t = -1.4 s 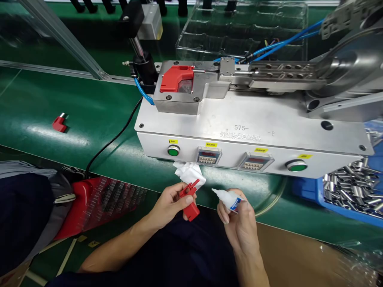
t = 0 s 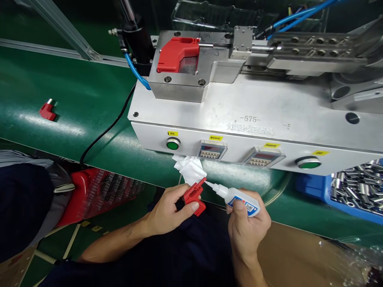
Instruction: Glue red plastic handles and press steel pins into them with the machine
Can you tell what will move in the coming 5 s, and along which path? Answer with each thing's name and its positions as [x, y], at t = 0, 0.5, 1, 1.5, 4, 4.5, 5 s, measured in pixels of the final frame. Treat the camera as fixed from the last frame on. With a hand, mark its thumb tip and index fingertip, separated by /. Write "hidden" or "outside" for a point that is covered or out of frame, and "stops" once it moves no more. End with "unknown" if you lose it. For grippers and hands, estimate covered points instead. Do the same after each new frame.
red plastic handle: [194, 196] [195, 197] [195, 197] [195, 196] hidden [176, 167] [176, 167]

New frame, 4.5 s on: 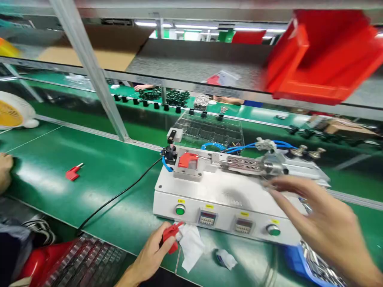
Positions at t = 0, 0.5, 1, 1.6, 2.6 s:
red plastic handle: [171, 235] [172, 234] [173, 236] [176, 177] [188, 160]
red plastic handle with steel pin: [187, 159] [187, 159] [186, 158] [220, 186] [219, 194]
left hand: [172, 232]/[172, 236] [174, 234]/[173, 237] [177, 235]/[174, 239] [178, 181]/[180, 171] [189, 170]/[192, 163]
right hand: [274, 189]/[271, 182] [209, 155]/[204, 155] [199, 155]/[193, 156] [230, 180]/[229, 183] [262, 205]/[254, 201]

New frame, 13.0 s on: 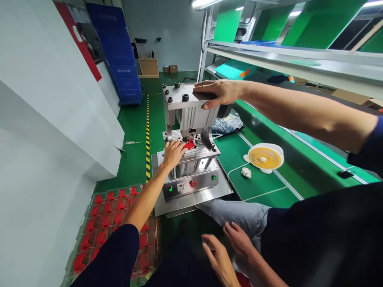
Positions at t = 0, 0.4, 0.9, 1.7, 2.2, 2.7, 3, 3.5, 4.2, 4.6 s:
red plastic handle with steel pin: [189, 145] [189, 143] [189, 143] [189, 144] [188, 143] [199, 150] [203, 148] [198, 145] [190, 142] [189, 142]
left hand: [185, 147]/[185, 145] [188, 149]/[185, 144] [188, 149]/[185, 144] [188, 149]/[186, 145] [188, 149]/[186, 146] [189, 155]/[196, 143] [190, 154]/[194, 145] [188, 152]/[188, 149] [187, 149]/[187, 143] [187, 149]/[186, 144]
right hand: [198, 182]/[200, 182] [194, 155]/[194, 145] [191, 150]/[190, 142] stops

